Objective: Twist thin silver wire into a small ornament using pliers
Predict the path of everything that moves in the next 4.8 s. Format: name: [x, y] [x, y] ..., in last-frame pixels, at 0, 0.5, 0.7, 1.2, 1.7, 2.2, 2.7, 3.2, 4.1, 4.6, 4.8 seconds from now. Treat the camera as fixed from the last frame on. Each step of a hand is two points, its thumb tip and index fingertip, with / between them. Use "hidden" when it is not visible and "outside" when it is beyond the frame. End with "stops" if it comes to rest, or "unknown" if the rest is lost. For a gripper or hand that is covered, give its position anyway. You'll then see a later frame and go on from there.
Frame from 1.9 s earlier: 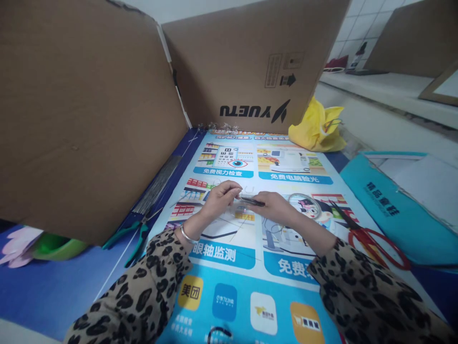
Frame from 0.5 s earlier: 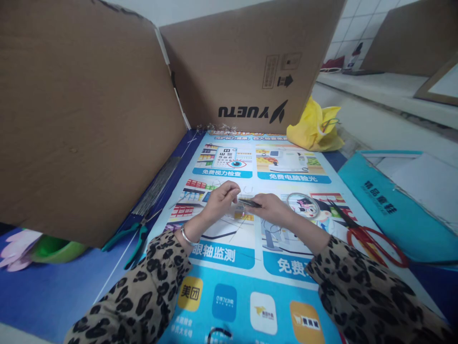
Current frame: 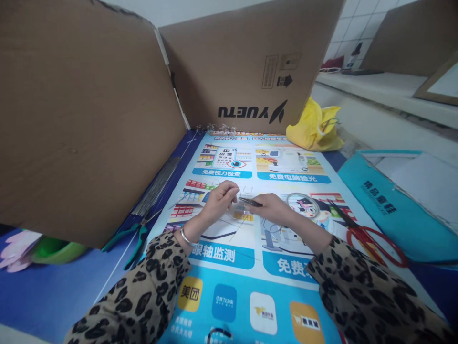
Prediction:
yellow-handled pliers: [258, 204] [257, 205] [259, 204] [261, 202] [260, 202] [260, 203] [258, 203] [259, 199] [262, 196] stops
left hand: [238, 189]/[237, 193] [240, 194]/[241, 196] [240, 192]/[239, 193] [243, 195]/[242, 197] [240, 200]/[239, 202] [240, 198]/[240, 200] [239, 201]/[239, 203] [238, 197]/[238, 199] [237, 192]/[237, 199] [243, 200]/[241, 207] [244, 202]/[243, 207]
right hand: [245, 207]/[256, 214] [245, 207]/[255, 213] [246, 206]/[257, 213] [249, 205]/[257, 211] [248, 206]/[256, 213] [249, 205]/[258, 211] [250, 205]/[257, 208] [249, 202]/[258, 207] [253, 198]/[258, 200] [247, 197]/[249, 198] [246, 196]/[250, 198]

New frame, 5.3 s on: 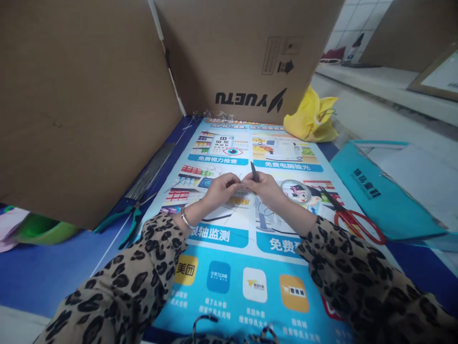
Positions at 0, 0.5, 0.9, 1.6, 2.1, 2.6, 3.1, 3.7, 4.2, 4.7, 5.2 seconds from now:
yellow-handled pliers: [256, 178] [258, 178] [258, 178] [261, 177] [259, 179] [257, 180] [254, 187] stops
left hand: [239, 184]/[239, 185] [240, 186]/[239, 189] [240, 185]/[239, 187] [234, 179]/[236, 179] [232, 176]/[236, 177] [237, 182]/[236, 187] [237, 182]/[234, 190] [231, 177]/[232, 178] [233, 177]/[233, 179] [233, 176]/[231, 181] [232, 180]/[230, 184]
right hand: [243, 180]/[245, 182] [244, 179]/[247, 182] [245, 181]/[247, 183] [247, 178]/[249, 182] [246, 180]/[248, 183] [243, 184]/[244, 186] [242, 188]/[243, 189] stops

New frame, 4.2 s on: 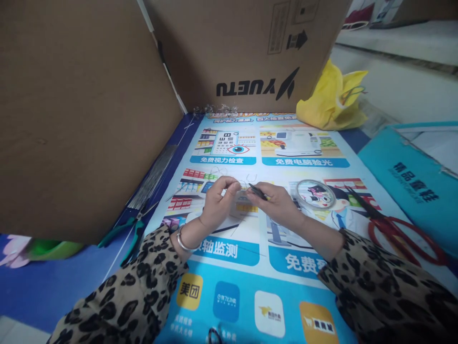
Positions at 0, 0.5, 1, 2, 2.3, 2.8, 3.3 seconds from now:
yellow-handled pliers: [263, 196] [263, 192] [260, 193] [277, 190] [295, 198] [295, 207] [307, 194]
silver wire ring ornament: [243, 196] [242, 196] [239, 196] [243, 195] [232, 192] [250, 195] [249, 199]
left hand: [237, 184]/[238, 186] [238, 183]/[236, 188] [237, 185]/[236, 189] [238, 186]/[238, 183] [224, 180]/[231, 177] [247, 203]/[252, 187] [248, 210]/[251, 193]
right hand: [249, 195]/[248, 198] [249, 193]/[248, 195] [249, 194]/[248, 195] [272, 167]/[265, 184] [291, 175]/[279, 189] [290, 190]/[279, 199] [302, 184]/[287, 188]

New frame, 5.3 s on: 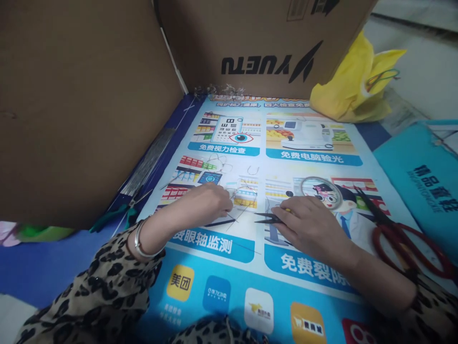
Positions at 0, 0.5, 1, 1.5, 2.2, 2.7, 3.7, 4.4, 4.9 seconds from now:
yellow-handled pliers: [278, 219] [279, 221] [270, 213] [280, 194] [284, 195] [289, 197] [281, 201] [271, 218] [270, 217]
short thin silver wire: [236, 212] [238, 212] [250, 207] [254, 188] [258, 188] [262, 196] [260, 196] [236, 176] [234, 177]
left hand: [230, 210]/[223, 215] [227, 214]/[223, 218] [240, 211]/[242, 215] [243, 193]/[249, 198] [242, 188]/[247, 191] [262, 191]/[258, 191] [260, 189]/[265, 196] [232, 167]/[234, 171] [233, 166]/[235, 173]
right hand: [277, 222]/[273, 212] [277, 223]/[273, 214] [264, 214]/[258, 210] [271, 195]/[270, 199] [270, 196]/[270, 198] [268, 193]/[273, 192] [261, 197]/[269, 198] [252, 209]/[249, 219] [254, 206]/[251, 219]

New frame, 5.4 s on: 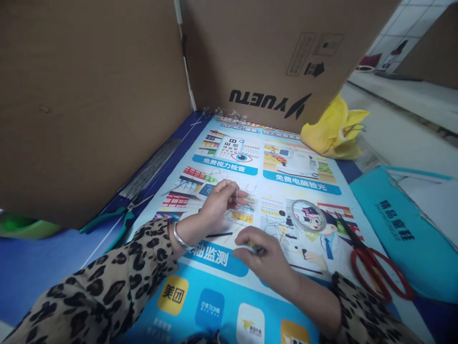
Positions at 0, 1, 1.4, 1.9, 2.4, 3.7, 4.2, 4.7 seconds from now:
yellow-handled pliers: [259, 251] [276, 209] [276, 210] [273, 213] [269, 217] [272, 227] [272, 222] [260, 221]
short thin silver wire: [237, 192] [254, 201] [255, 203] [256, 207] [254, 211] hidden [256, 213] hidden
left hand: [238, 183]/[238, 189] [253, 199]/[255, 183] [255, 204]/[258, 187] [252, 195]/[256, 194] [253, 203]/[251, 200] [257, 221]/[270, 220] [255, 206]/[261, 210] [249, 203]/[255, 203]
right hand: [234, 250]/[238, 249] [270, 208]/[281, 212] [273, 209]/[282, 212] [275, 207]/[281, 215] [271, 210]/[273, 212] [265, 227]/[274, 231] [266, 221]/[277, 223] [265, 213]/[268, 218]

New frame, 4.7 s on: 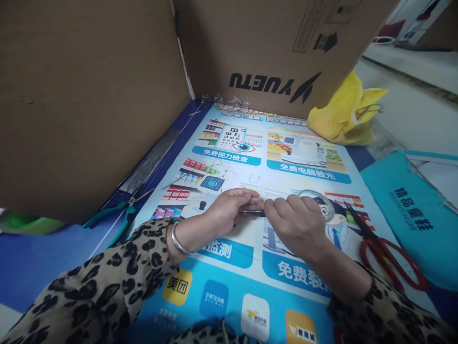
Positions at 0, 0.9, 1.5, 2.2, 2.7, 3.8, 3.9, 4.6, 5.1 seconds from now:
yellow-handled pliers: [264, 213] [261, 213] [261, 213] [272, 221] [277, 209] [280, 200] [281, 200] [277, 203] [274, 206]
silver wire ring ornament: hidden hidden hidden hidden hidden [248, 191] [248, 191] [251, 208] [252, 210]
left hand: [252, 194]/[259, 194] [255, 198]/[261, 200] [255, 197]/[263, 200] [258, 214]/[275, 209] [253, 191]/[261, 178] [245, 193]/[243, 185] [245, 193]/[242, 187] [252, 194]/[248, 201] [255, 196]/[249, 203]
right hand: [269, 205]/[272, 210] [266, 205]/[269, 209] [266, 204]/[267, 205] [266, 218]/[270, 223] [271, 210]/[278, 214] [274, 199]/[284, 204] [273, 199]/[284, 204] [273, 203]/[282, 206] [274, 207]/[280, 209]

